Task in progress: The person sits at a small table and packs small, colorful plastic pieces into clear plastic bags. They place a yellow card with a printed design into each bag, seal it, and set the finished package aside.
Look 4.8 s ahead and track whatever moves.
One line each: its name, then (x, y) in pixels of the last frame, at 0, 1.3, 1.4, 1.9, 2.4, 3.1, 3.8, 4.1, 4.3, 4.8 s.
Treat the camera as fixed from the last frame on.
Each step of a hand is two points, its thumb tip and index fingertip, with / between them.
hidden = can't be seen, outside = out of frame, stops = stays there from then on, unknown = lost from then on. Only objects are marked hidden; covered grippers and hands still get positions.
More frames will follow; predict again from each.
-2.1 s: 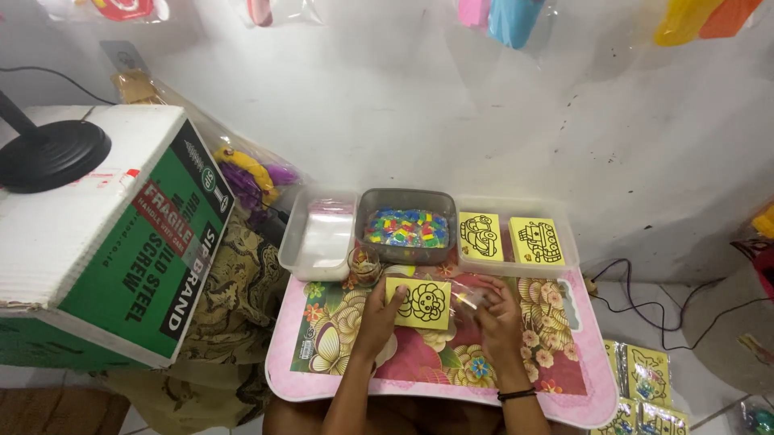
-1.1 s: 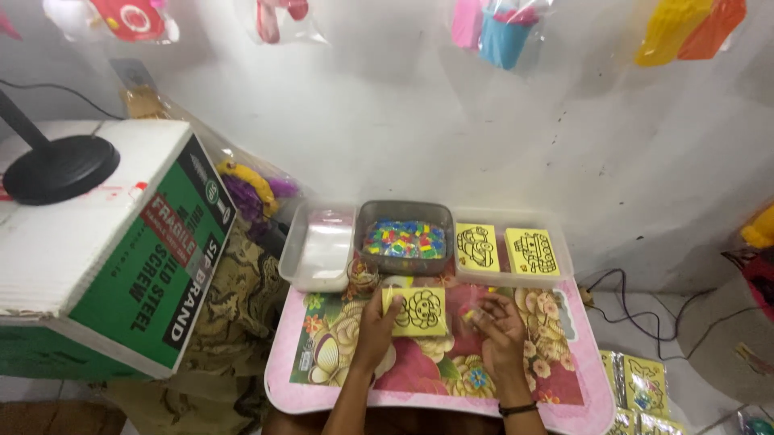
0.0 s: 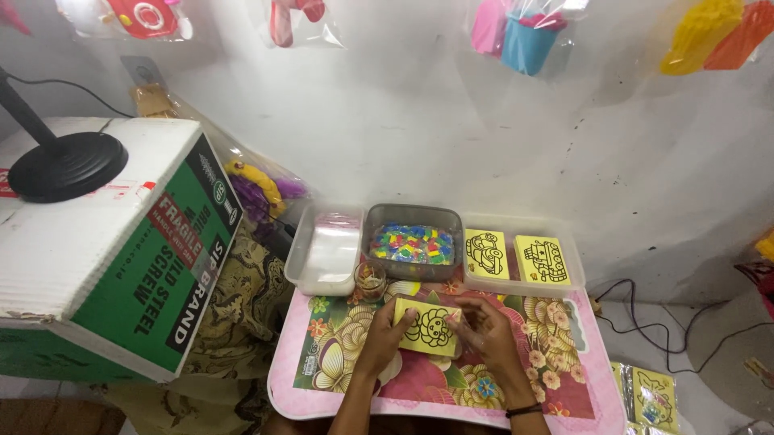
small packet of colorful pieces: (456, 319) (436, 319) (438, 319) (434, 317) (434, 313) stops
left hand: (416, 309)/(419, 311) (427, 315)/(420, 298) (428, 317)/(421, 307) (423, 311)/(424, 308) (428, 316)/(426, 320) (425, 313)/(421, 326) (421, 311)/(419, 324) (424, 315)/(416, 329) stops
right hand: (448, 324)/(453, 304) (447, 320)/(456, 318) (446, 318)/(457, 318) (445, 315)/(452, 313) (448, 315)/(454, 308) (446, 314)/(457, 319) (444, 316)/(443, 310) (444, 316)/(452, 318) stops

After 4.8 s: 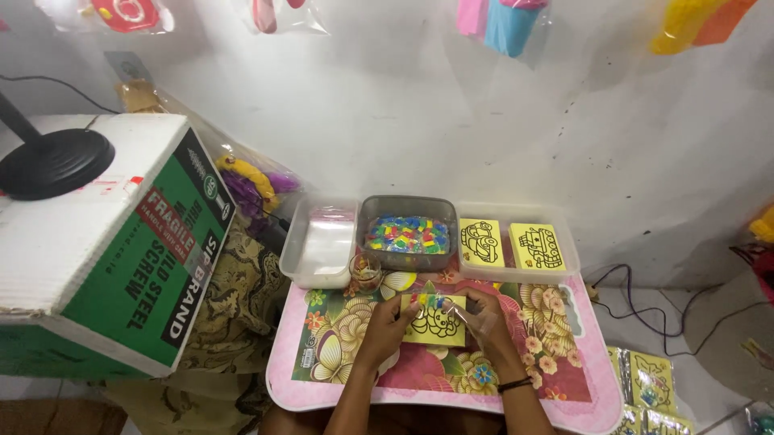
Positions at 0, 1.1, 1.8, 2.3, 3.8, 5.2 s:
clear bag with yellow flower card: (433, 319) (426, 310) (424, 310) (420, 314) (423, 310) (417, 301)
small packet of colorful pieces: (427, 302) (419, 294) (415, 293) hidden (418, 295) (409, 287)
left hand: (418, 303)/(411, 320) (409, 296)/(409, 309) (408, 296)/(406, 308) (406, 304)/(401, 319) (407, 295)/(408, 306) (396, 290)/(404, 290)
right hand: (443, 305)/(450, 308) (460, 306)/(467, 287) (430, 265)/(423, 260) (387, 284)/(380, 275) (430, 248)/(427, 248) (507, 321)/(505, 322)

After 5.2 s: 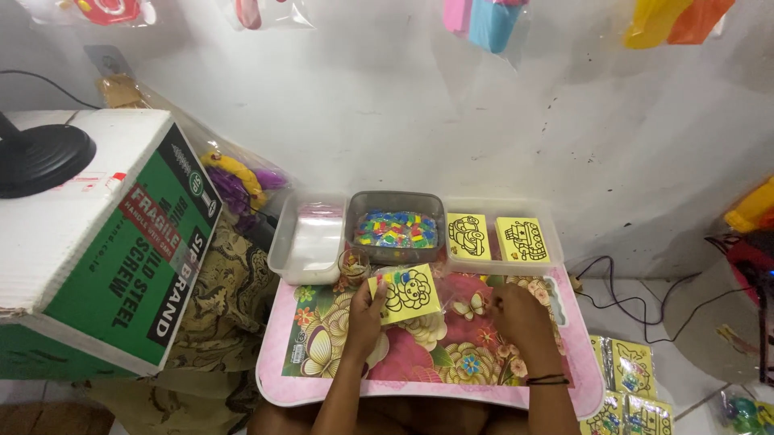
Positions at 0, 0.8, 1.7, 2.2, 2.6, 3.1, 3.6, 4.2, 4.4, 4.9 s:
left hand: (385, 283)/(394, 283) (386, 282)/(394, 281) (393, 289)/(403, 283) (408, 301)/(402, 287) (402, 298)/(396, 282) (402, 295)/(396, 279) (403, 294)/(397, 278) (399, 294)/(394, 280) (400, 294)/(396, 279) (406, 301)/(403, 288)
right hand: (494, 312)/(492, 312) (476, 293)/(478, 289) (431, 306)/(428, 298) (425, 307)/(427, 299) (446, 297)/(442, 297) (439, 304)/(431, 294) (458, 300)/(442, 298) (460, 295)/(458, 301) (468, 294)/(458, 302) (462, 293)/(448, 293)

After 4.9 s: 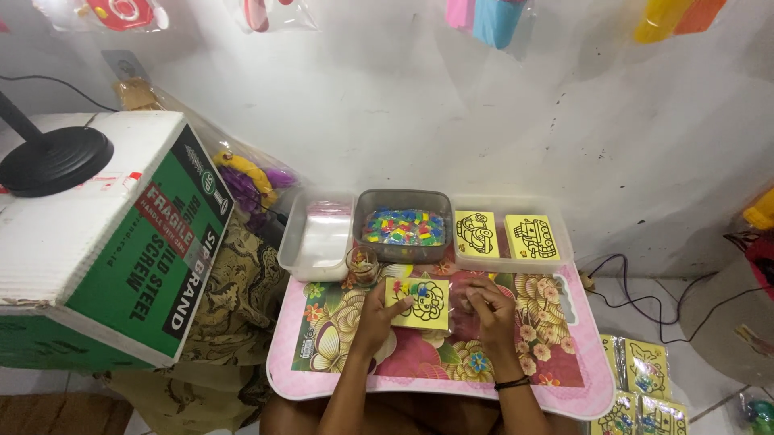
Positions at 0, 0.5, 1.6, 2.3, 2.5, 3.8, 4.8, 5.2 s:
right hand: (470, 291)/(456, 291) (483, 287)/(463, 276) (453, 303)/(441, 295) (440, 312)/(427, 300) (435, 316)/(426, 302) (449, 304)/(431, 293) (442, 311)/(434, 292) (443, 311)/(441, 294)

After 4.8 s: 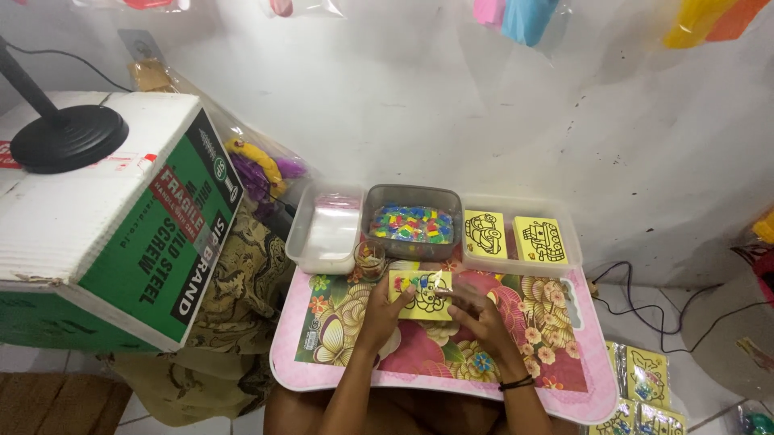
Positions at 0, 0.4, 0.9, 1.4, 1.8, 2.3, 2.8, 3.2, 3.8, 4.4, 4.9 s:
small packet of colorful pieces: (411, 283) (410, 282) (425, 311) (438, 315) stops
left hand: (414, 286)/(414, 275) (412, 284)/(411, 272) (417, 294)/(411, 272) (437, 313)/(425, 269) (433, 305)/(406, 257) (429, 312)/(410, 254) (424, 305)/(406, 252) (429, 304)/(410, 259) (430, 302)/(413, 258) (428, 297)/(414, 258) (424, 297)/(414, 259)
right hand: (448, 309)/(441, 289) (448, 309)/(447, 292) (463, 296)/(478, 273) (474, 288)/(503, 256) (450, 302)/(478, 256) (451, 301)/(474, 257) (445, 310)/(462, 262) (441, 307)/(454, 263) stops

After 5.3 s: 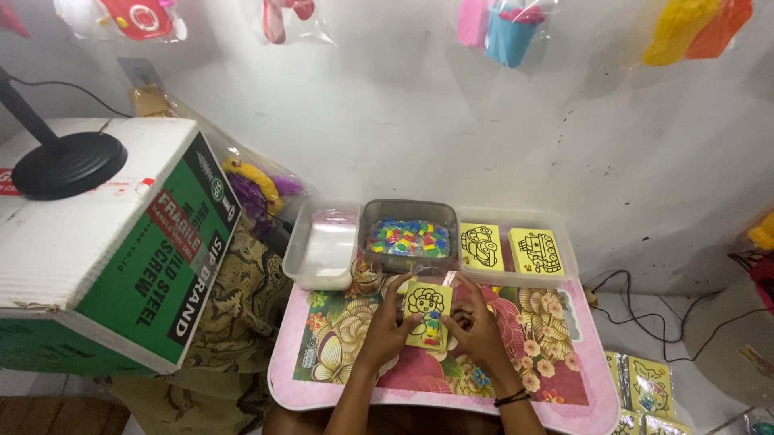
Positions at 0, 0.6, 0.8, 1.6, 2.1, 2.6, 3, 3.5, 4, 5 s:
clear bag with yellow flower card: (427, 315) (432, 317) (432, 317) (439, 338) (436, 342) (430, 341) (438, 337) stops
small packet of colorful pieces: (432, 329) (439, 329) (441, 330) (447, 346) (443, 352) (436, 353) (445, 347) (438, 348) (439, 350) (445, 348)
left hand: (422, 314)/(412, 274) (419, 304)/(413, 271) (419, 304)/(410, 272) (416, 302)/(418, 282) (416, 302)/(421, 295) (413, 300)/(413, 297) (416, 302)/(411, 314) stops
right hand: (441, 318)/(455, 275) (445, 317)/(462, 270) (447, 318)/(464, 272) (449, 319)/(449, 286) (453, 313)/(447, 301) (450, 314)/(446, 308) (458, 305)/(473, 324) (453, 311)/(452, 315) (454, 312)/(453, 316) (456, 309)/(458, 318)

